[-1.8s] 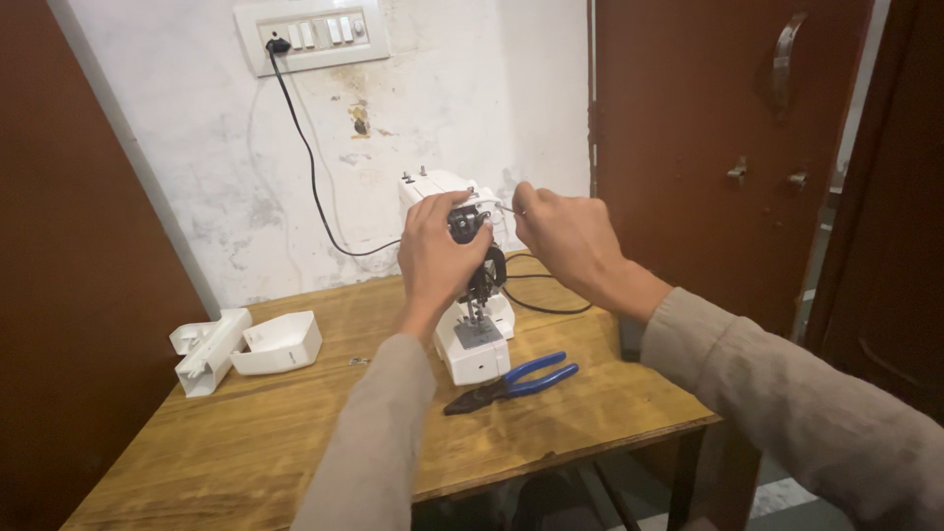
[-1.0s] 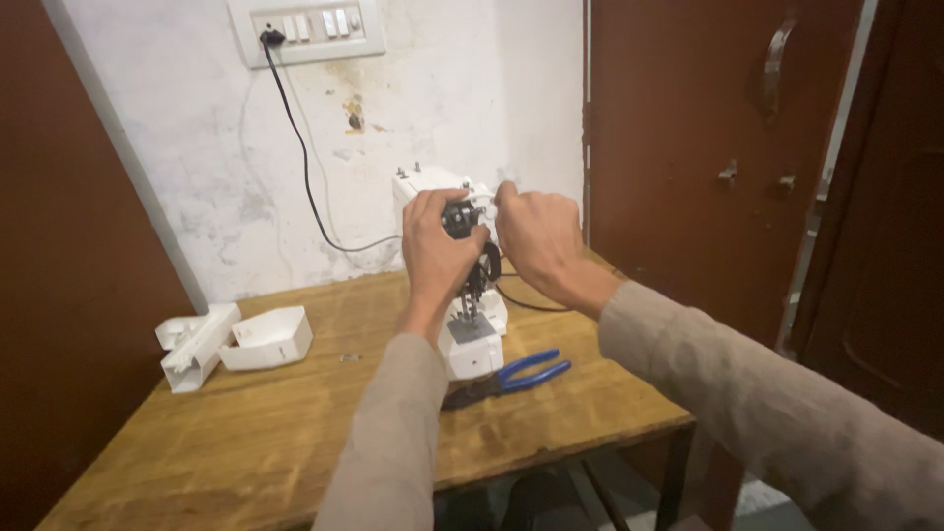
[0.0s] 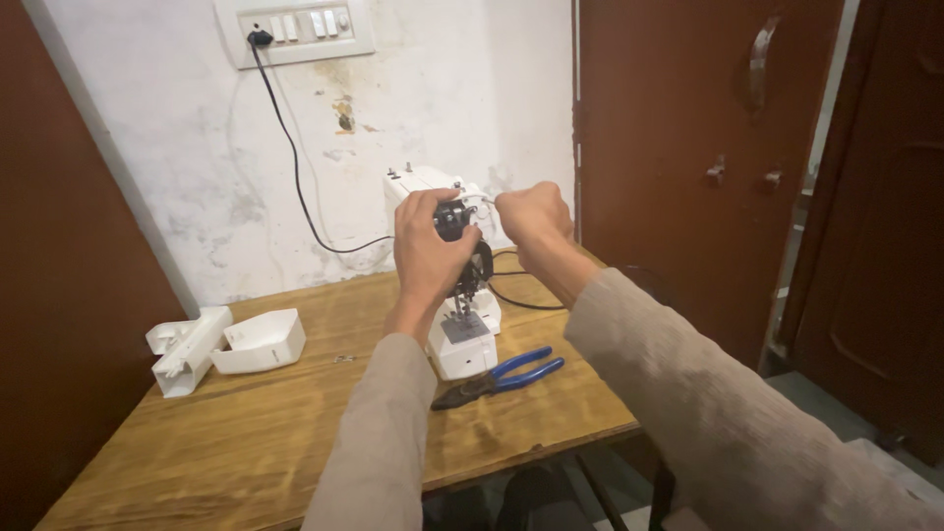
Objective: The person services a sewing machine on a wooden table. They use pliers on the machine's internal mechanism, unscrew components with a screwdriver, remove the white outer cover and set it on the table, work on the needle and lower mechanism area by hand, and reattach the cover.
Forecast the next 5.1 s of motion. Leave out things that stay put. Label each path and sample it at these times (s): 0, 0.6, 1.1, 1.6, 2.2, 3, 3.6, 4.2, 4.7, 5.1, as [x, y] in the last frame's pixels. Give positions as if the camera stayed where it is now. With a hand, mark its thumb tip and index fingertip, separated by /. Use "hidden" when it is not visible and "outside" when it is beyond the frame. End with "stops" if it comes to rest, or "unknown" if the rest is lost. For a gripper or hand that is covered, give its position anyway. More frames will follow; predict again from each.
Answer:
red-handled screwdriver: [501, 205] [495, 201] [499, 203] [500, 207] [509, 207] [520, 229] [499, 233] stops
left hand: [473, 228]/[455, 198] [487, 237]/[455, 199] [489, 234]/[456, 198] [487, 233]/[456, 198] [491, 237]/[457, 201] [489, 255]/[452, 197] stops
right hand: [505, 202]/[509, 209] [507, 221]/[506, 211] [499, 205]/[507, 208] [482, 203]/[497, 211] [504, 203]/[515, 217] [514, 230]/[514, 222] [500, 238]/[499, 230] stops

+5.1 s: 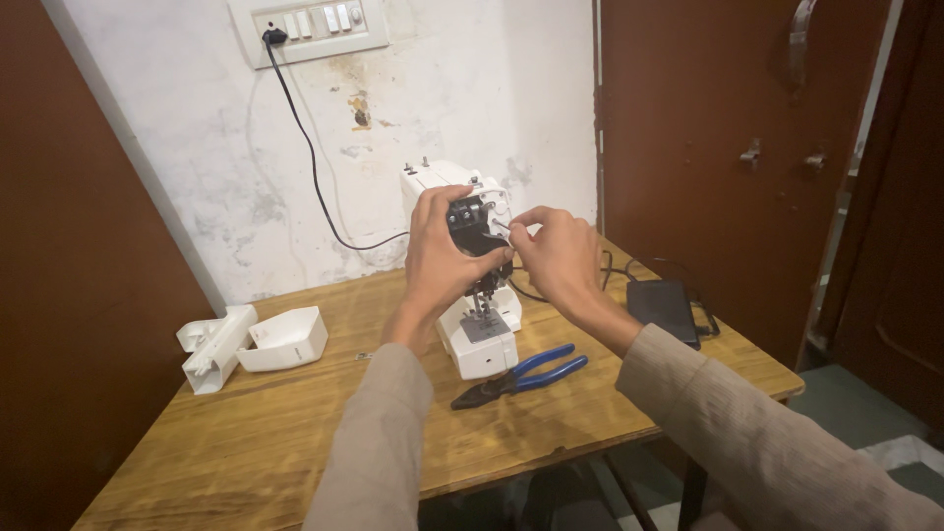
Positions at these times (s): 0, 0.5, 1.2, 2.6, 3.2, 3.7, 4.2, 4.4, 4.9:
red-handled screwdriver: [516, 232] [510, 228] [519, 222] [528, 239] [504, 268] [500, 271] [509, 265] [513, 266] [551, 320]
left hand: [509, 253]/[468, 192] [506, 246]/[469, 191] [511, 251]/[469, 192] [452, 282]/[439, 196] [446, 281]/[440, 189] [438, 276]/[439, 190] [442, 265]/[445, 186] [443, 269]/[448, 186] [456, 275]/[434, 232]
right hand: [516, 227]/[516, 229] [509, 220]/[512, 193] [522, 220]/[533, 196] [524, 237]/[526, 234] [505, 277]/[504, 235] [503, 278]/[502, 249] [511, 275]/[511, 233] [515, 276]/[515, 245] [552, 320]/[549, 310]

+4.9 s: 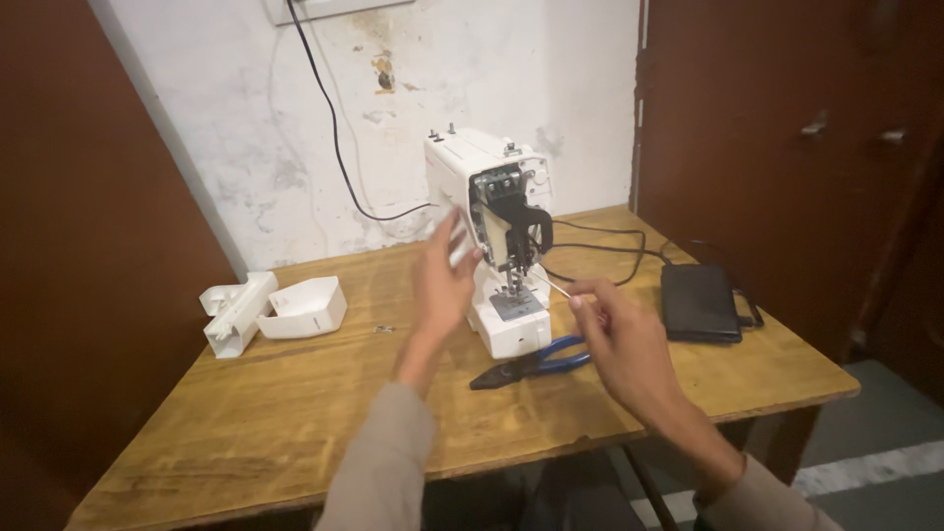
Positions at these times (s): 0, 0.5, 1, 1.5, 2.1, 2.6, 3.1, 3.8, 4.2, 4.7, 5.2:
red-handled screwdriver: [577, 302] [561, 310] [550, 300] [548, 301] [546, 296] [553, 289] [548, 280] [542, 283] [565, 281] [610, 278] [624, 303]
left hand: [479, 250]/[457, 204] [505, 274]/[509, 271] [507, 273]/[521, 274] [506, 272]/[518, 273] [505, 271]/[521, 280] [505, 269]/[522, 285] [503, 269]/[523, 278] [502, 268]/[520, 275] [509, 272]/[521, 277] [522, 280]/[519, 271] [518, 299]/[506, 290]
right hand: [578, 303]/[575, 291] [571, 324]/[565, 321] [563, 302]/[542, 316] [558, 301]/[534, 317] [552, 295]/[544, 306] [555, 283]/[540, 290] [544, 274]/[542, 290] [540, 294]/[546, 282] [559, 284]/[571, 283] [607, 281]/[600, 292] [615, 302]/[623, 316]

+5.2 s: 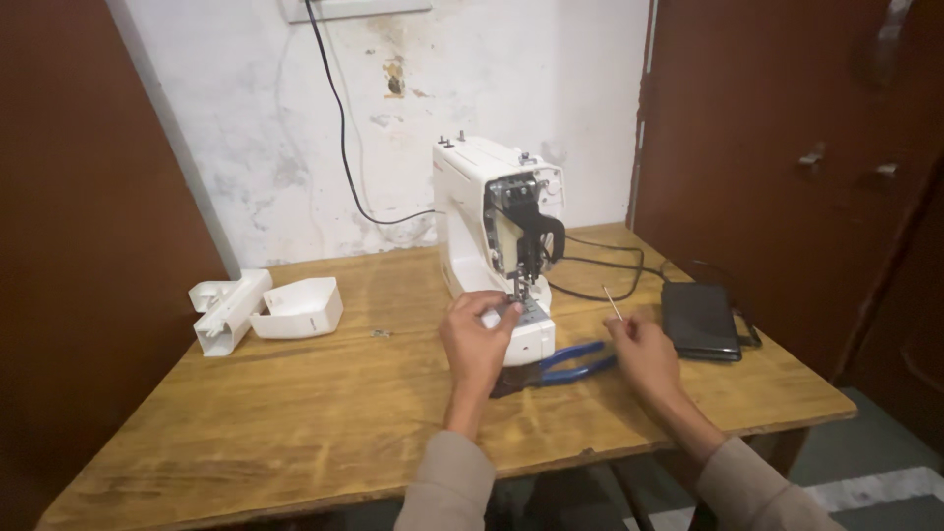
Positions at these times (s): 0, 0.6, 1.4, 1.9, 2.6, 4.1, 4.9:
red-handled screwdriver: [619, 319] [608, 326] [603, 324] [606, 325] [604, 327] [516, 296] [510, 293]
left hand: [517, 309]/[506, 300] [555, 333]/[474, 284] [545, 332]/[468, 291] [528, 334]/[451, 286] [515, 344]/[446, 299] [474, 311]/[473, 305] [471, 313]/[471, 308]
right hand: [611, 317]/[617, 331] [595, 325]/[604, 332] [594, 324]/[603, 332] [596, 324]/[604, 331] [593, 327]/[601, 335] [503, 298]/[494, 315] [499, 298]/[500, 308]

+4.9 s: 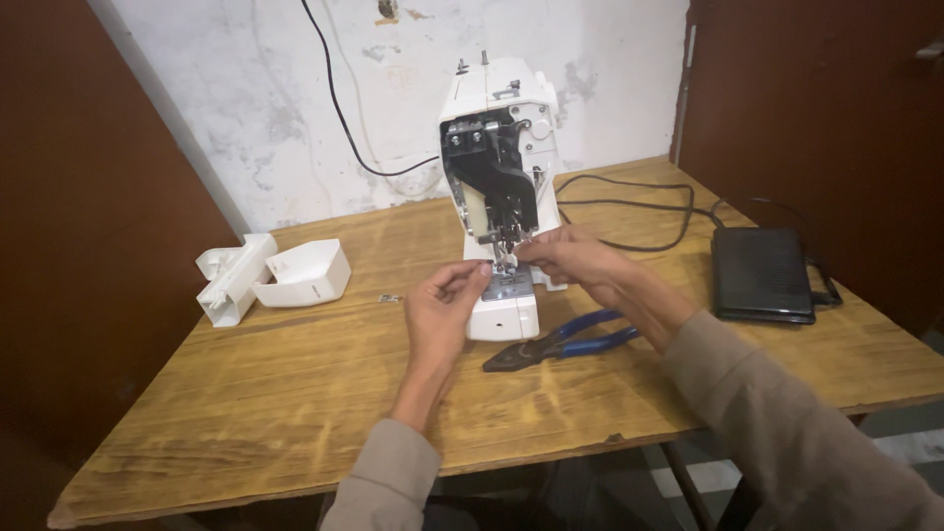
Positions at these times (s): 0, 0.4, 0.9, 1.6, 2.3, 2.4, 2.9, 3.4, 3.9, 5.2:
right hand: [519, 252]/[521, 263] [515, 253]/[517, 267] [508, 256]/[502, 261] [507, 255]/[515, 255] [509, 264]/[505, 259] [510, 265]/[503, 256] [509, 263]/[506, 257] [511, 258]/[510, 245] [516, 256]/[521, 249] [512, 254]/[507, 260]

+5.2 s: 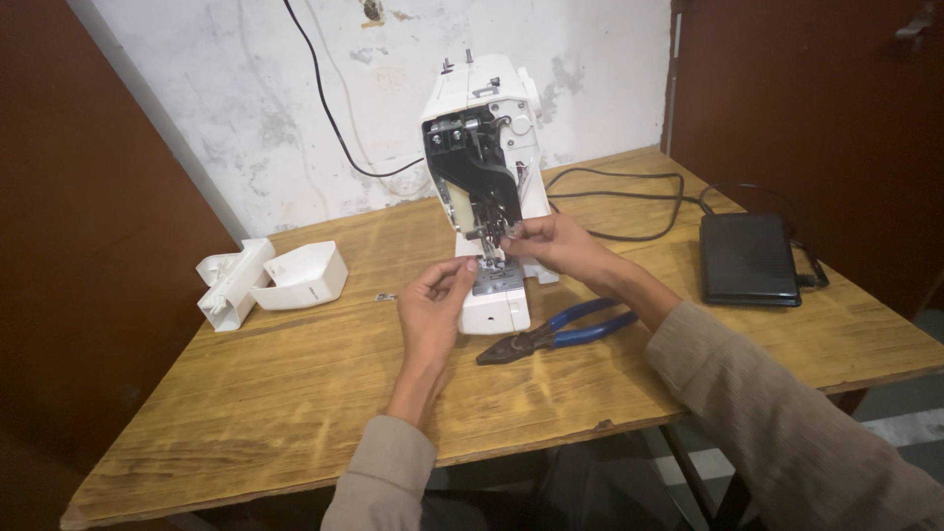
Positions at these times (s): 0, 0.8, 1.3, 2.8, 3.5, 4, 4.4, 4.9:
red-handled screwdriver: [525, 233] [534, 230] [537, 226] [562, 225] [517, 52] [408, 28] [395, 73] [424, 95]
left hand: [473, 266]/[476, 261] [480, 265]/[481, 259] [482, 266]/[485, 259] [478, 269]/[481, 260] [527, 50]/[505, 34] [419, 11]/[450, 35] [426, 59]/[424, 82] [462, 80]/[449, 107]
right hand: [505, 249]/[501, 255] [513, 249]/[527, 261] [514, 242]/[526, 251] [553, 223]/[548, 245] [535, 85]/[533, 75] [508, 24]/[511, 40] [485, 3]/[496, 64] [455, 71]/[474, 112]

